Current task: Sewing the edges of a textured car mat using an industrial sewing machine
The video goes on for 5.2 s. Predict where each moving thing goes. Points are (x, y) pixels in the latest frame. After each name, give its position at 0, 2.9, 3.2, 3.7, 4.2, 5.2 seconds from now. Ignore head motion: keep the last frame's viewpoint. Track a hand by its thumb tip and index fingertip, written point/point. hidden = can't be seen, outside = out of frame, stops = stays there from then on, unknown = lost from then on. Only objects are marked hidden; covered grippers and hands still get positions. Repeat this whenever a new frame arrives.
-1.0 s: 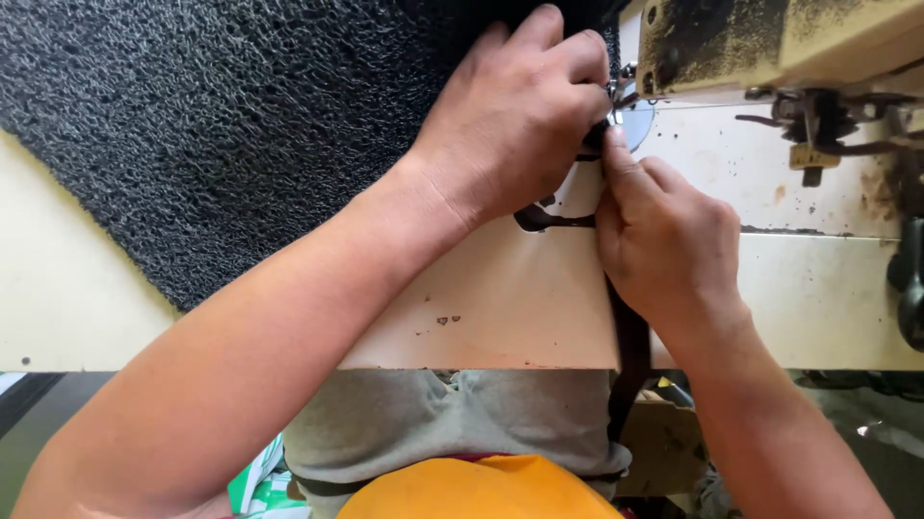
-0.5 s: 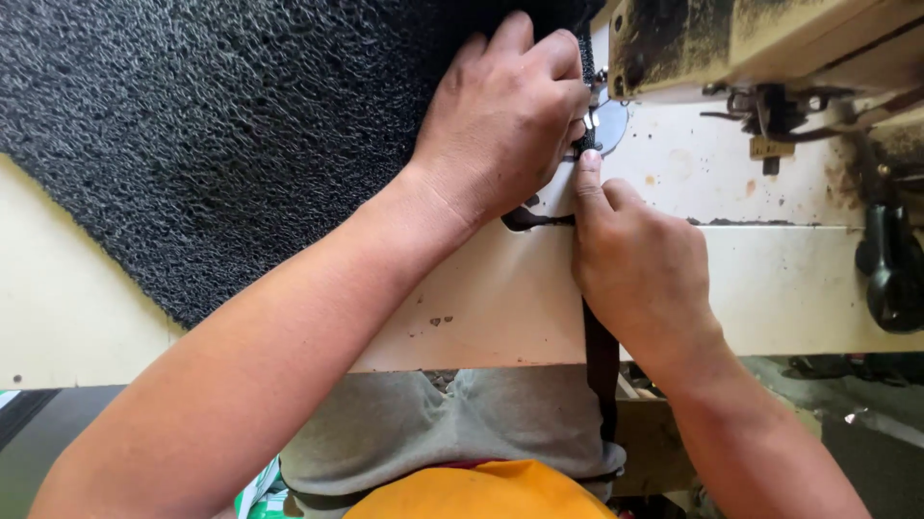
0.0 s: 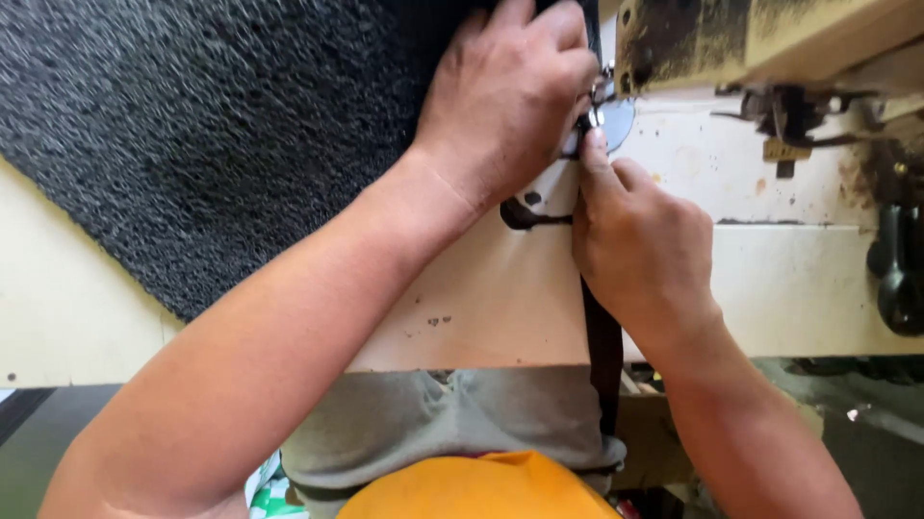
black textured car mat: (245, 101) outside outside (254, 115) (250, 283) (329, 115)
black binding tape: (603, 343) (705, 381) (705, 381) (705, 381) (705, 381) (800, 308)
left hand: (590, 82)/(559, 88) outside outside unknown
right hand: (589, 193)/(593, 129) outside outside/(921, 404) (572, 429)/(553, 389) (537, 440)/(524, 421) (645, 128)/(670, 131)

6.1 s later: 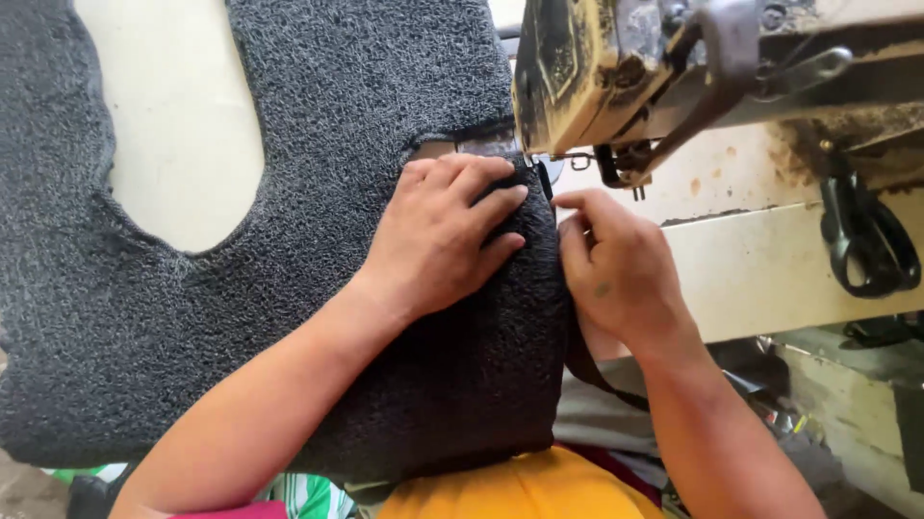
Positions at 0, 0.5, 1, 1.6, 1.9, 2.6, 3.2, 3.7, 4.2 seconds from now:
black textured car mat: (303, 252) (302, 256) (300, 249) (293, 247) (285, 252) (280, 247) (285, 258) (279, 243) (274, 242)
black binding tape: (583, 363) (578, 343) (571, 339) (553, 338) (547, 363) (518, 350) (535, 397) (529, 356) (510, 382)
left hand: (521, 238)/(522, 190) (519, 237)/(522, 171) (508, 173)/(480, 156) (507, 152)/(465, 147) (516, 158)/(469, 138) (509, 132)/(461, 123) (504, 142)/(484, 119) (502, 114)/(473, 106) (515, 102)/(477, 90)
right hand: (574, 220)/(555, 203) (545, 184)/(557, 190) (537, 212)/(528, 170) (531, 197)/(525, 176) (532, 207)/(548, 177) (527, 213)/(520, 175) (541, 234)/(532, 191) (534, 223)/(520, 174) (528, 224)/(540, 186)

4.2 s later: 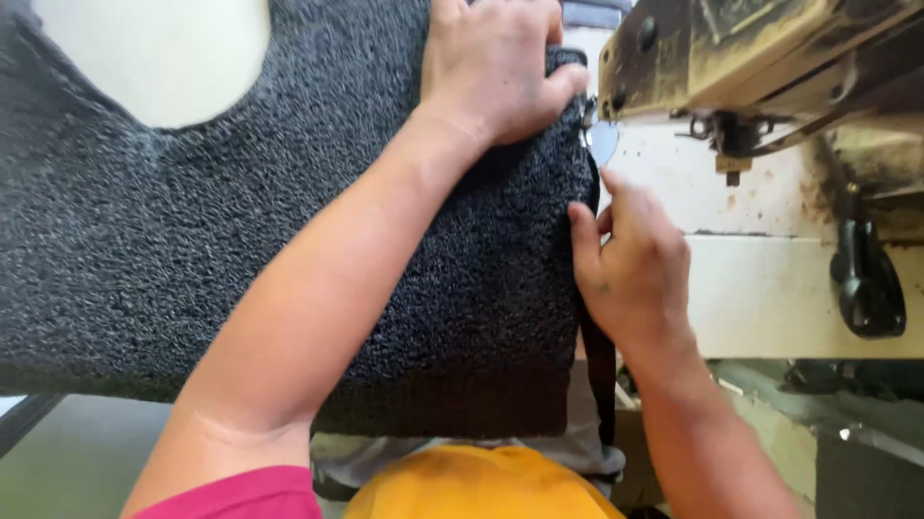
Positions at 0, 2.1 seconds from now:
black textured car mat: (289, 166) (278, 148)
black binding tape: (599, 353) (609, 334)
left hand: (592, 74)/(553, 53) (563, 66)/(552, 54)
right hand: (581, 204)/(601, 168) (607, 223)/(617, 178)

